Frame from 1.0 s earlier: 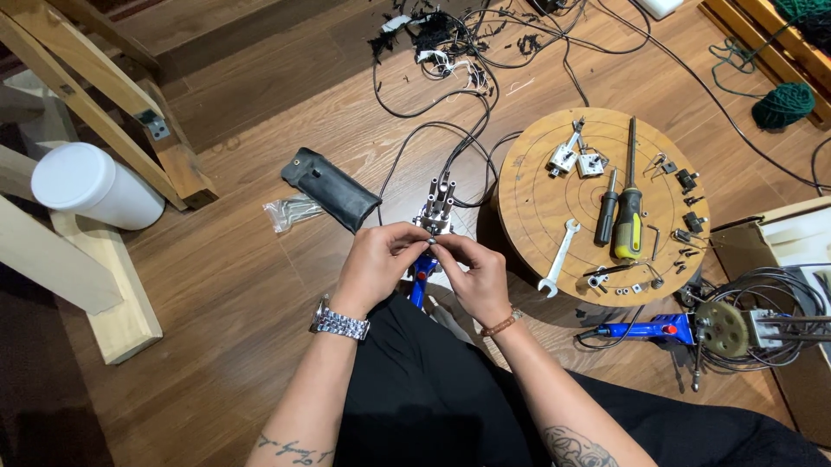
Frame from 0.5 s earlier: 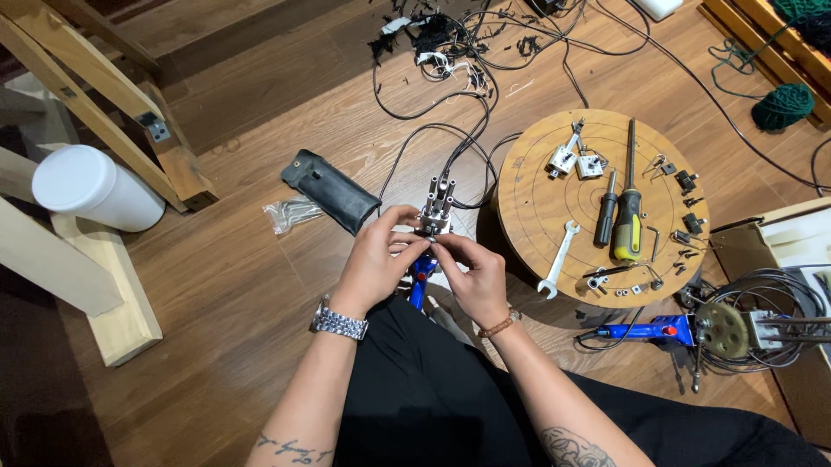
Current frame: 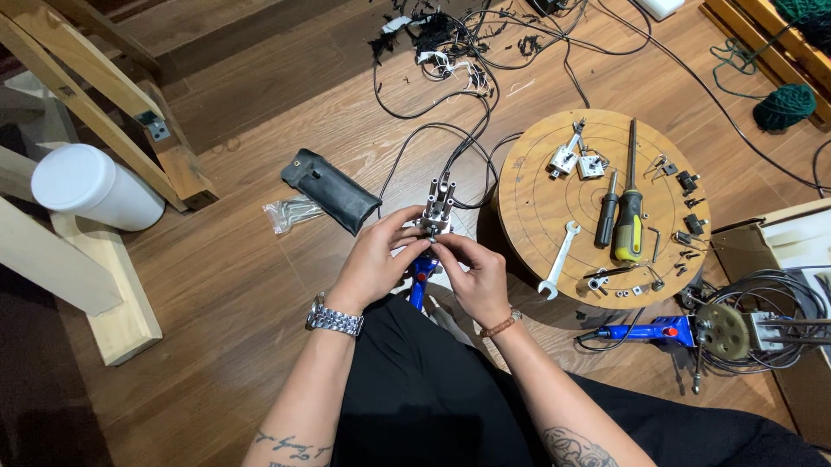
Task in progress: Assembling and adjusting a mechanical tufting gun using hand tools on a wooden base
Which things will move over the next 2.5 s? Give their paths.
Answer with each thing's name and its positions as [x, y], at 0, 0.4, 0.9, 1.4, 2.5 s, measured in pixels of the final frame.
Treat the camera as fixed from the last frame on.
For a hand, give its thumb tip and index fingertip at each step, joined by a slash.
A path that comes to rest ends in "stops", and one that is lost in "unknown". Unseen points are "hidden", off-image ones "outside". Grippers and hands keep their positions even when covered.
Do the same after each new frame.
blue-handled metal tufting gun: [430, 240] [430, 239] [430, 239] [428, 239] [396, 225]
left hand: [426, 244]/[429, 208] [428, 244]/[428, 208] [426, 236]/[428, 209] [427, 222]/[428, 207] [384, 201]/[378, 194]
right hand: [438, 245]/[435, 235] [437, 246]/[435, 236] [431, 246]/[432, 238] [425, 261]/[425, 247] [399, 226]/[409, 201]

